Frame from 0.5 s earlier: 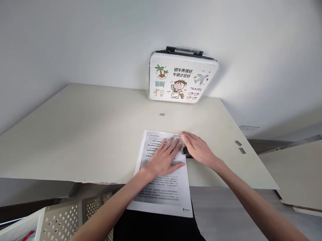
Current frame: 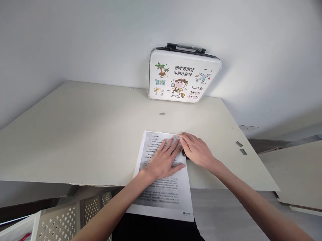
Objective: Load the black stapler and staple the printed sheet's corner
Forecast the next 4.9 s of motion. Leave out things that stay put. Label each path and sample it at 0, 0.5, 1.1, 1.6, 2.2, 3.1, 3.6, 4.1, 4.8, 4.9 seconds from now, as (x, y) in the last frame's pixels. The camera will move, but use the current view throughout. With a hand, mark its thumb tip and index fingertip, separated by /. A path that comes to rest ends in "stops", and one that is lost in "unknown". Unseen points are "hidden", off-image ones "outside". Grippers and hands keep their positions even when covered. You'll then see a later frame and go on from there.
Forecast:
black stapler with orange button: (188, 152) (199, 153) (196, 154) (207, 152) (229, 173) (171, 131) (170, 130) (170, 130) (173, 129) (175, 128)
printed paper sheet: (162, 173) (161, 172) (155, 169) (160, 168) (216, 135) stops
left hand: (186, 167)/(185, 144) (185, 166)/(183, 144) (174, 160)/(176, 142) (140, 175)/(145, 152) (206, 140)/(201, 126) (149, 118)/(149, 124) (153, 123)/(144, 130) (150, 118)/(148, 125) (150, 121)/(157, 123) (151, 122)/(155, 123)
right hand: (183, 140)/(178, 137) (180, 142)/(176, 135) (202, 160)/(202, 153) (215, 159)/(214, 155) (238, 182)/(236, 174) (175, 133)/(175, 130) (182, 126)/(175, 126) (173, 134)/(174, 130) (184, 134)/(176, 135) (185, 133)/(179, 131)

